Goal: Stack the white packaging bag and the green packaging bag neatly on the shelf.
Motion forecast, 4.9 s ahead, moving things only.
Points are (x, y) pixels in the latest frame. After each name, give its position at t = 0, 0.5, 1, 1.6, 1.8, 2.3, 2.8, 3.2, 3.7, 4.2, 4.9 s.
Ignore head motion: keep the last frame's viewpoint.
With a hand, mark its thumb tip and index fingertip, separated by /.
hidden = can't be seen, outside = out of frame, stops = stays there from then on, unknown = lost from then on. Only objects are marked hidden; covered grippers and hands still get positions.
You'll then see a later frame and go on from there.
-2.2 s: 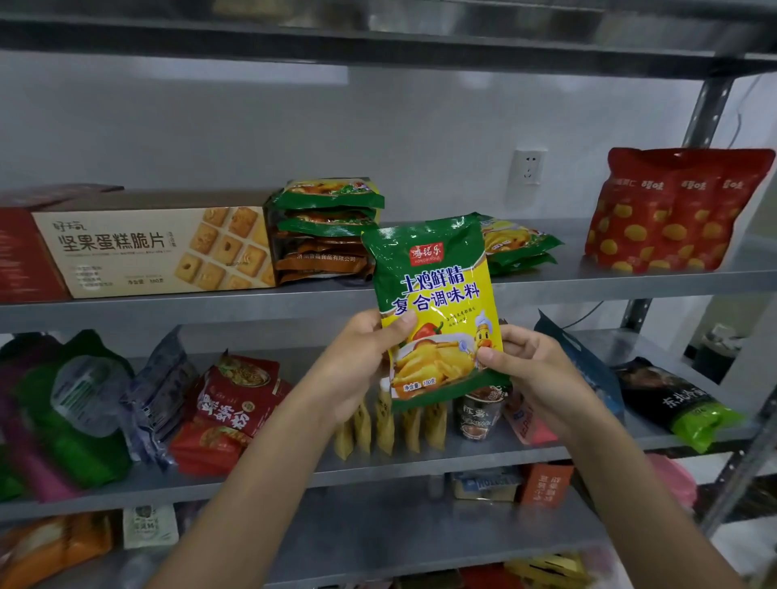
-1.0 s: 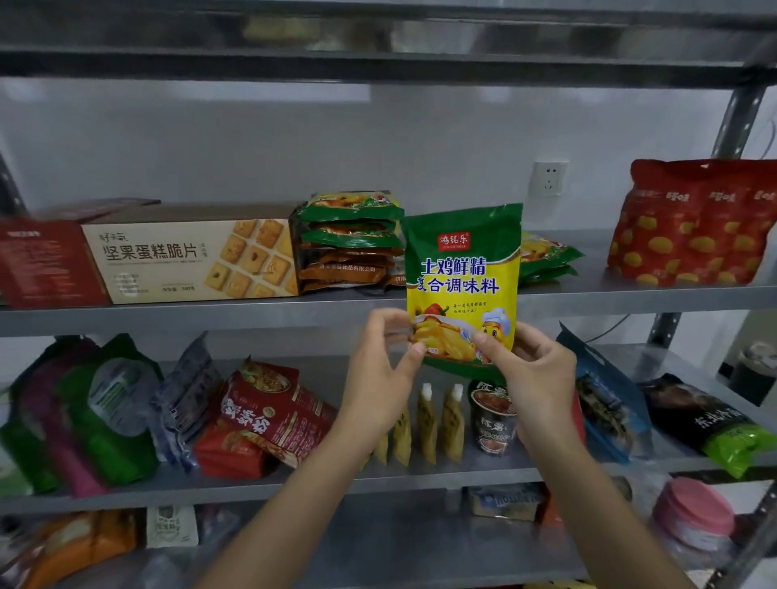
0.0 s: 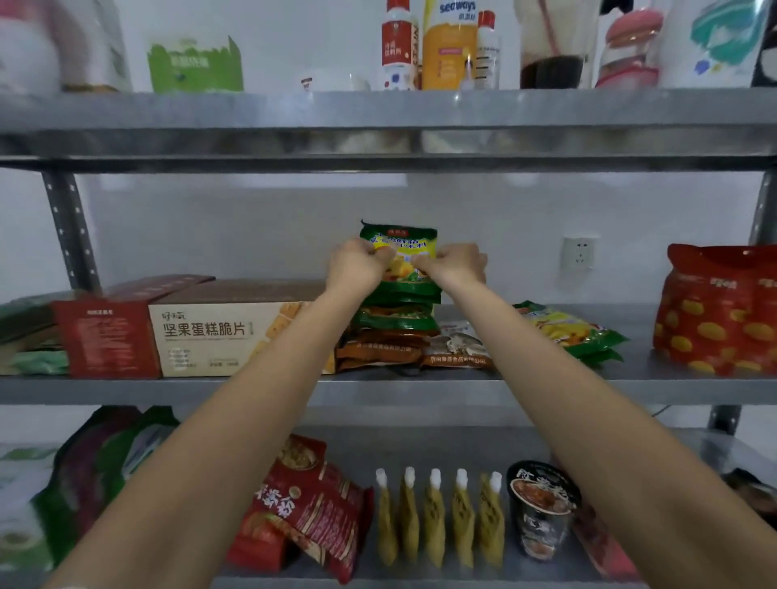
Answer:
green and yellow seasoning packet: (399, 257) (411, 271) (398, 284) stops
white mushroom seasoning packet: (456, 347) (456, 347) (459, 337) (476, 385) (483, 404) (496, 447) (494, 459) (501, 461) (496, 460) (486, 456) (493, 450)
left hand: (392, 242)/(386, 258) (406, 259)/(399, 261) (404, 260)/(399, 260) (386, 288)/(384, 275) (411, 367)/(432, 400) (467, 417)/(483, 408) (470, 443)/(472, 422) (479, 484)/(470, 458) (480, 482)/(469, 458) (458, 462)/(443, 446) (451, 447)/(417, 417)
right hand: (411, 246)/(427, 259) (444, 282)/(452, 289) (425, 351)/(430, 341) (486, 402)/(458, 359) (493, 423)/(468, 367) (478, 510)/(479, 407) (514, 464)/(508, 455) (511, 490)/(506, 458) (510, 489)/(505, 466) (500, 477)/(496, 456) (510, 481)/(503, 452)

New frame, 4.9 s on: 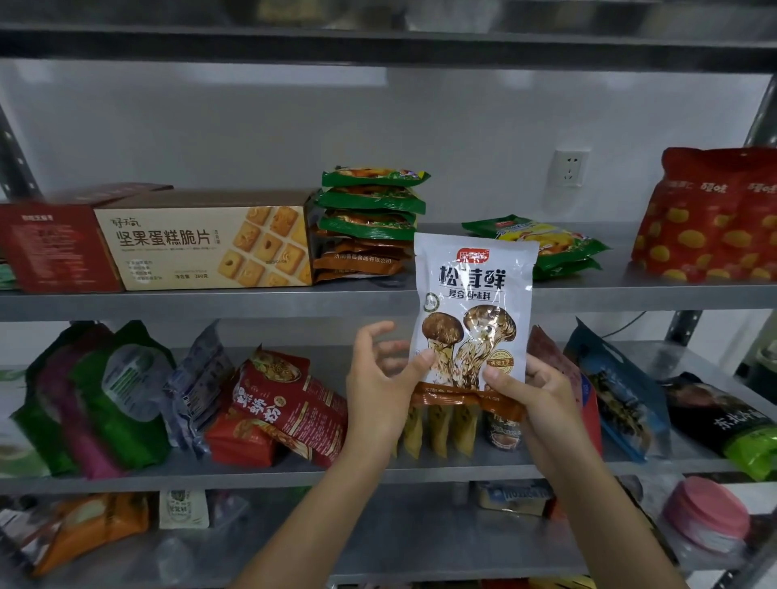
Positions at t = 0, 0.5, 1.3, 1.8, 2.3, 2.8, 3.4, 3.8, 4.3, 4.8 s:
white mushroom seasoning packet: (474, 324) (477, 309) (460, 330) (458, 332) (461, 335) (459, 339) (475, 334) (501, 318) (473, 300) (500, 310)
left hand: (429, 347)/(397, 321) (488, 360)/(465, 319) (454, 352)/(454, 338) (448, 381)/(443, 361) (445, 385)/(443, 358) (443, 392)/(444, 367) (461, 392)/(461, 368) (449, 361)/(424, 342) (470, 338)/(471, 317) (491, 341)/(484, 334)
right hand: (485, 374)/(480, 351) (480, 361)/(489, 341) (490, 378)/(481, 357) (476, 402)/(468, 367) (506, 366)/(472, 366) (512, 372)/(476, 372) (503, 407)/(484, 370) (504, 381)/(518, 349) (490, 397)/(489, 338) (530, 366)/(519, 353)

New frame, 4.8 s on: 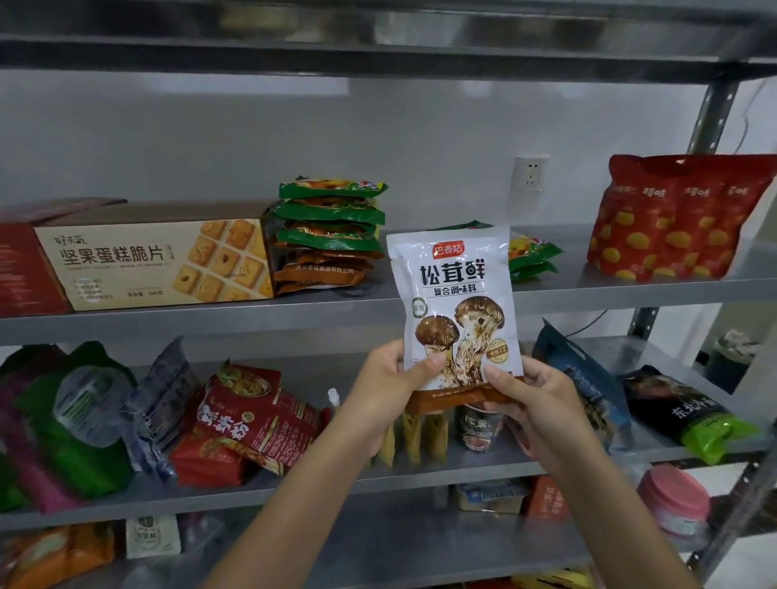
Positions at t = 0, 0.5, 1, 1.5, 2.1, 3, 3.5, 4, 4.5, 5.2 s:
white mushroom seasoning packet: (456, 317) (450, 313) (426, 285) (424, 261) (427, 252) (392, 269) stops
green and yellow seasoning packet: (529, 249) (529, 249) (529, 249) (529, 249) (479, 211) (489, 212) (493, 241) (452, 310) (467, 321) (487, 331)
left hand: (448, 348)/(443, 341) (439, 334)/(437, 337) (416, 302)/(408, 317) (419, 302)/(410, 297) (410, 304)/(431, 266) (445, 310)/(427, 262) (428, 290)/(425, 273) (448, 313)/(460, 312) (470, 343)/(467, 331) (478, 368)/(473, 348)
right hand: (487, 371)/(479, 357) (480, 351)/(473, 348) (502, 286)/(504, 290) (483, 247)/(484, 234) (486, 245)/(485, 236) (479, 295)/(493, 236) (524, 299)/(510, 253) (464, 382)/(478, 312) (508, 356)/(506, 339) (514, 377)/(508, 351)

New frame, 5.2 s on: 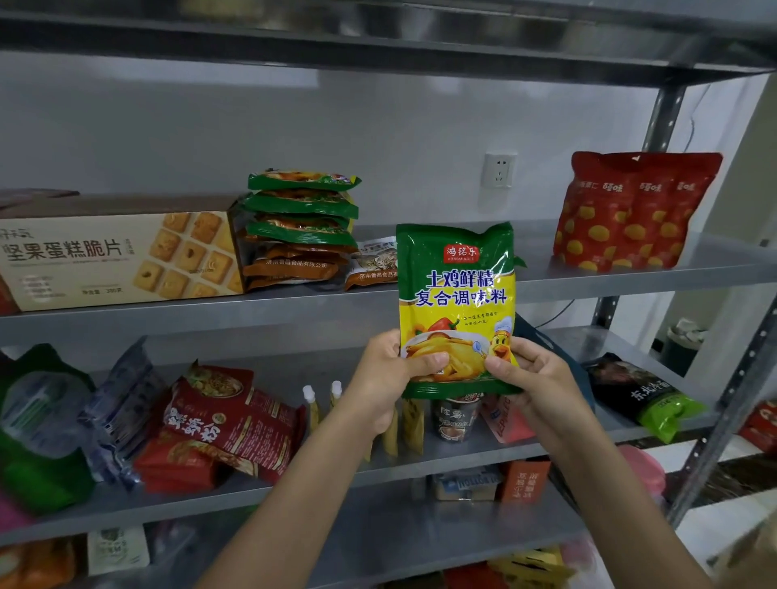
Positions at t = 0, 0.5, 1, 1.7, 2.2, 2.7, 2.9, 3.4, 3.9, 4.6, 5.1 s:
green and yellow seasoning packet: (458, 311) (454, 318) (440, 325) (444, 315) (421, 315) (442, 319) (442, 319) (440, 313) (438, 314) (443, 319) (420, 300)
left hand: (452, 357)/(447, 338) (447, 362)/(440, 344) (430, 370)/(426, 353) (415, 351)/(392, 313) (411, 310)/(424, 311) (426, 321)/(434, 317) (423, 336)/(424, 330) (431, 336)/(425, 326) (426, 342)/(424, 330) (430, 344)/(425, 332) (450, 299)/(440, 302)
right hand: (486, 364)/(480, 340) (495, 331)/(491, 319) (476, 337)/(471, 332) (467, 356)/(478, 352) (416, 386)/(414, 359) (473, 356)/(463, 342) (472, 355)/(462, 341) (470, 346)/(460, 336) (469, 346)/(455, 333) (467, 336)/(455, 325) (445, 359)/(451, 323)

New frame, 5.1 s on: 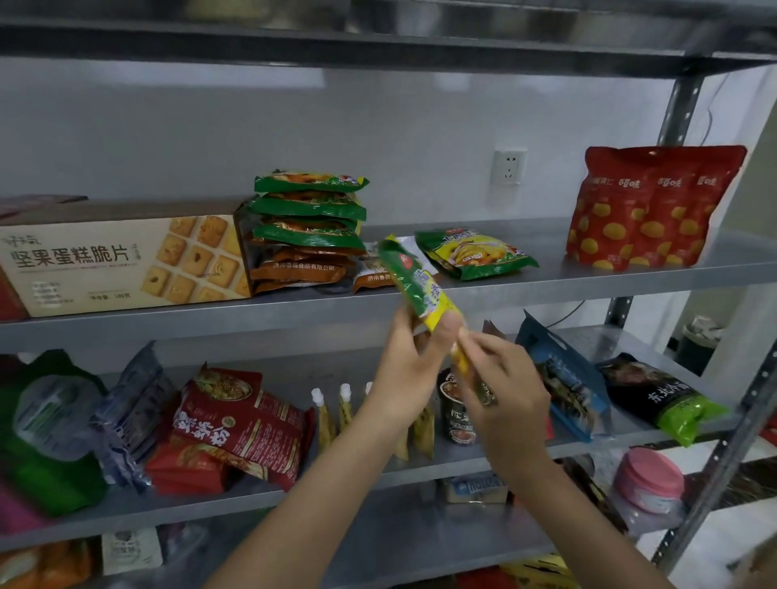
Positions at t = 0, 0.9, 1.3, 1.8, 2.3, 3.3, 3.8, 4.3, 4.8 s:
green and yellow seasoning packet: (431, 304) (446, 291) (455, 259) (412, 247) (389, 253) (396, 252) stops
green and yellow seasoning packet: (475, 253) (475, 253) (475, 253) (475, 253) (475, 253) (493, 250) (592, 253) (657, 249) (690, 299)
left hand: (462, 303)/(451, 305) (428, 323)/(430, 312) (394, 292)/(394, 290) (381, 356)/(354, 284) (388, 351)/(352, 283) (453, 346)/(421, 284) (496, 328)/(474, 272) (548, 299)/(485, 279) (558, 342)/(552, 335)
right hand: (457, 363)/(463, 327) (473, 330)/(467, 320) (476, 300)/(472, 289) (424, 237)/(438, 232) (410, 233)/(428, 263) (493, 254)/(529, 251) (539, 258)/(549, 260) (582, 283)/(577, 274) (618, 318)/(581, 308)

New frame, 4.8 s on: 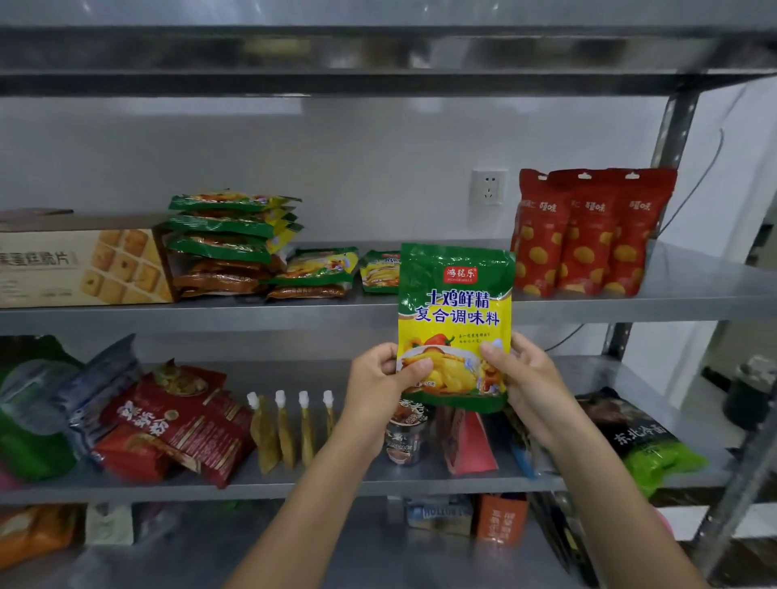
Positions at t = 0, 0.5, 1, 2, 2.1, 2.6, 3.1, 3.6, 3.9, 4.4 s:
green and yellow seasoning packet: (455, 325) (430, 344) (427, 338) (437, 345) (439, 344) (413, 333) (439, 336) stops
left hand: (431, 364)/(426, 356) (420, 341)/(415, 342) (421, 336)/(415, 336) (426, 379)/(421, 367) (419, 375)/(402, 344) (429, 337)/(438, 342) (434, 353)/(437, 346) (431, 376)/(426, 360) (433, 380)/(427, 363) (405, 376)/(410, 367)
right hand: (474, 343)/(470, 332) (460, 366)/(450, 347) (448, 399)/(443, 380) (464, 389)/(458, 373) (461, 389)/(458, 373) (435, 391)/(424, 361) (477, 363)/(467, 353) (453, 393)/(452, 365) (461, 403)/(451, 371) (467, 373)/(455, 360)

